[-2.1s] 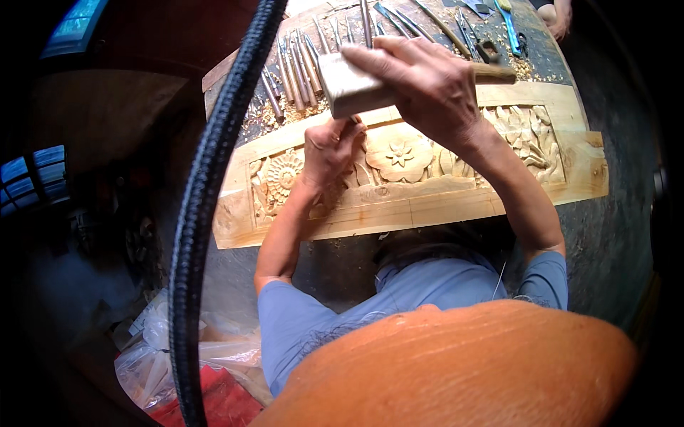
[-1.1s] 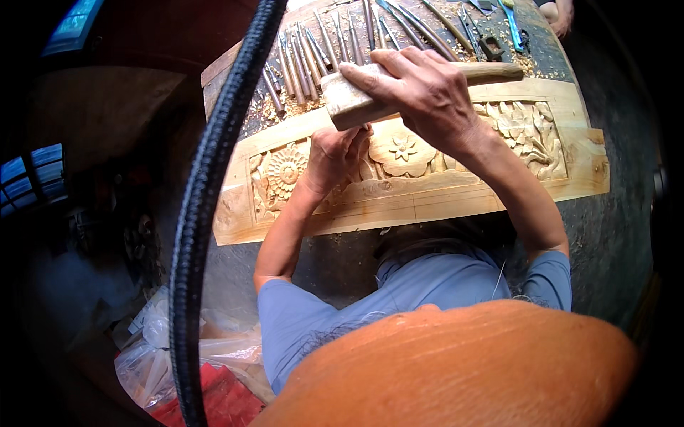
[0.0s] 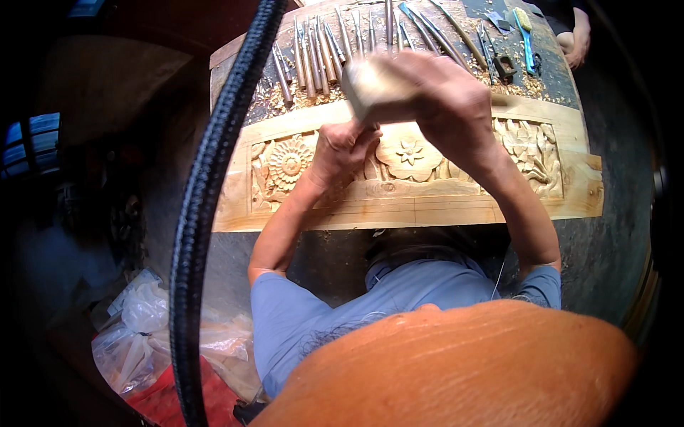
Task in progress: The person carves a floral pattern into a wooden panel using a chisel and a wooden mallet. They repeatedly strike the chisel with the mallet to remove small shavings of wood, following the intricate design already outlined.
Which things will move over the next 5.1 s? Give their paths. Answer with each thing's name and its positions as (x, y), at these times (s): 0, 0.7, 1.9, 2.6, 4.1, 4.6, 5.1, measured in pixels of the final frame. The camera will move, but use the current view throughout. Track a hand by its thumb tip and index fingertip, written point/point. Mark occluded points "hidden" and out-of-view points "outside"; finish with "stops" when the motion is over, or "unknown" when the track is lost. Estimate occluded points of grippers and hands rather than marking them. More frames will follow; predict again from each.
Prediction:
wooden mallet: (401, 91) (476, 180) (456, 102) (415, 83) (429, 193) (426, 192) (463, 187)
carving chisel with dark wooden handle: (345, 111) (323, 113) (375, 114) (376, 114) (491, 42) (498, 42) (333, 126)
left hand: (378, 133)/(377, 124) (346, 116)/(343, 112) (380, 128)/(375, 122) (380, 129)/(374, 126) (502, 45)/(496, 44) (499, 40)/(494, 38) (351, 124)/(349, 123)
right hand: (402, 91)/(377, 56) (479, 165)/(473, 148) (455, 101)/(458, 62) (420, 75)/(391, 42) (399, 210)/(381, 193) (395, 213)/(387, 202) (461, 182)/(444, 154)

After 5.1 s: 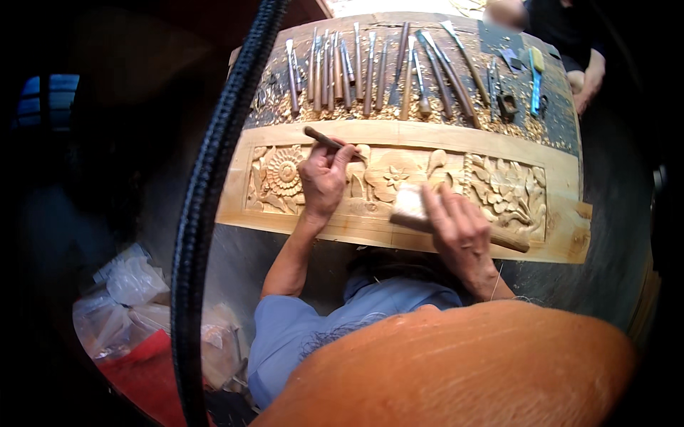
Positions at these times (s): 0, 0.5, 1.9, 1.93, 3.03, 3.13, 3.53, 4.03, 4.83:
wooden mallet: (440, 217) (449, 205) (405, 125) (404, 124) (379, 106) (375, 115) (385, 107) (393, 114) (422, 123)
carving chisel with dark wooden handle: (333, 144) (348, 150) hidden hidden (354, 150) stops
left hand: (349, 145)/(348, 144) (361, 154)/(361, 152) (375, 156)/(374, 149) (375, 155)/(372, 149) (368, 154)/(367, 151) (374, 154)/(371, 149) (366, 154)/(366, 151) (366, 150)/(371, 148) (362, 154)/(357, 148)
right hand: (440, 212)/(427, 186) (458, 220)/(447, 174) (400, 120)/(365, 91) (403, 118)/(367, 89) (382, 103)/(354, 71) (379, 114)/(348, 88) (393, 104)/(364, 69) (397, 109)/(365, 79) (429, 120)/(402, 91)

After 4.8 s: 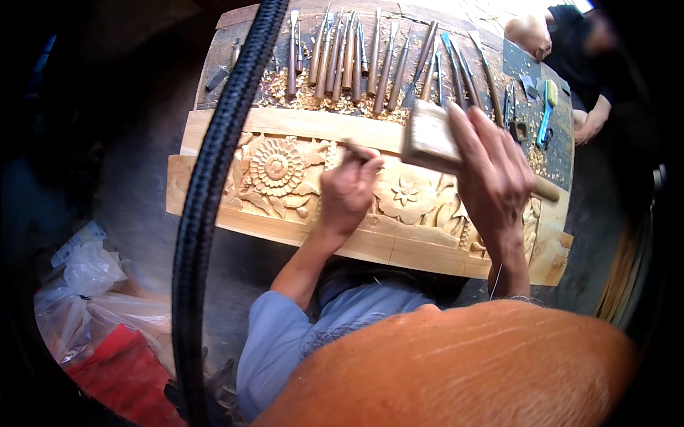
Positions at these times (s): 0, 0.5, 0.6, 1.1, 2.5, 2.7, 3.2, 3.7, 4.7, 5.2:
wooden mallet: (460, 149) (443, 239) (442, 238) (436, 234) (453, 171) (438, 156) (453, 158) (448, 164) (491, 162) (468, 269)
carving chisel with dark wooden handle: (361, 153) (316, 180) (317, 181) (357, 162) (383, 156) (378, 153) (364, 147) (369, 149) (348, 150) (292, 171)
left hand: (371, 161)/(366, 153) (333, 180)/(332, 176) (335, 180)/(333, 177) (372, 163)/(370, 161) (383, 168)/(384, 156) (386, 167)/(386, 152) (382, 155)/(377, 153) (385, 157)/(379, 156) (366, 153)/(364, 148) (295, 165)/(290, 164)
right hand: (463, 145)/(451, 110) (446, 255)/(447, 209) (446, 255)/(447, 209) (443, 252)/(444, 205) (450, 171)/(454, 127) (432, 144)/(408, 109) (465, 155)/(447, 118) (462, 168)/(446, 126) (498, 158)/(498, 129) (468, 259)/(469, 251)

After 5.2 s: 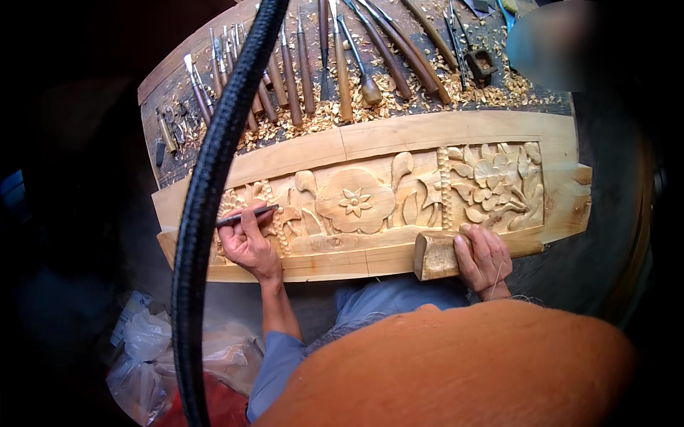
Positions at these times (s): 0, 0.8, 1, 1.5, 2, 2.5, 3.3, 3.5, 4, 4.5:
wooden mallet: (462, 254) (464, 253) (464, 246) (463, 242) (465, 241) (465, 240) (435, 216) (370, 215) (345, 151) (350, 143)
carving chisel with dark wooden handle: (246, 216) (241, 215) (242, 208) (241, 198) (253, 188) (277, 155) (291, 156) (293, 155) (295, 150) (298, 146)
left hand: (244, 210)/(242, 208) (253, 207)/(251, 205) (255, 201)/(253, 197) (257, 193)/(252, 186) (274, 182)/(272, 179) (299, 154)/(295, 152) (307, 156)/(298, 157) (308, 149)/(299, 146) (305, 148)/(298, 142) (304, 144)/(297, 142)
right hand: (461, 240)/(456, 235) (473, 239)/(468, 235) (469, 231)/(467, 227) (459, 232)/(465, 219) (460, 231)/(462, 218) (462, 229)/(461, 217) (426, 199)/(404, 183) (356, 188)/(319, 184) (296, 156)/(255, 144) (288, 154)/(240, 139)

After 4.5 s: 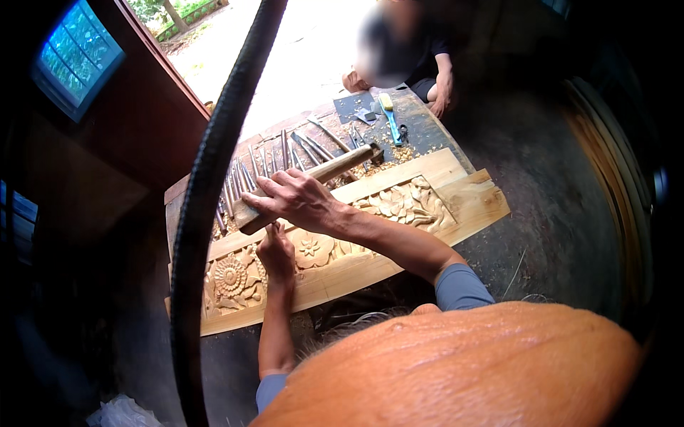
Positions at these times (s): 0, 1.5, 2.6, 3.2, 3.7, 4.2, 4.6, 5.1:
wooden mallet: (294, 194) (326, 148) (296, 184) (286, 188) (304, 188) (298, 184) (294, 182) (309, 186)
carving chisel with dark wooden handle: (275, 226) (266, 225) (278, 221) (283, 218) (287, 218) (290, 217) (288, 215) hidden
left hand: (278, 225)/(274, 223) (279, 220)/(279, 222) (291, 218)/(289, 218) (294, 216)/(293, 217) (304, 217)/(299, 214) (301, 214)/(299, 215) (300, 213)/(297, 213) (308, 213)/(306, 213)
right hand: (266, 204)/(245, 189) (315, 174)/(319, 135) (294, 198)/(284, 164) (282, 194)/(262, 175) (288, 193)/(265, 182) (288, 186)/(268, 170) (288, 187)/(267, 169) (295, 190)/(272, 178)

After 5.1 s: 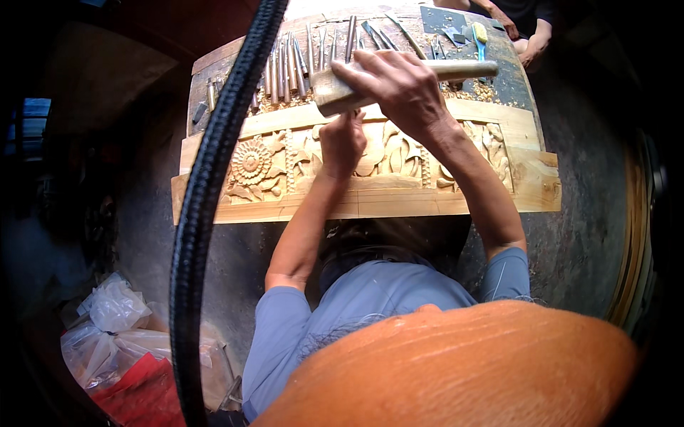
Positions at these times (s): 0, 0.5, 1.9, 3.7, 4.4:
wooden mallet: (379, 82) (377, 80) (390, 81) (397, 81) (389, 74)
left hand: (360, 111)/(357, 111) (361, 112)/(356, 110) (370, 112)/(368, 110) (380, 108)/(376, 107) (383, 107)/(380, 104)
right hand: (358, 81)/(335, 59) (359, 80)/(339, 54) (365, 81)/(341, 57) (371, 81)/(357, 52) (385, 78)/(369, 50)

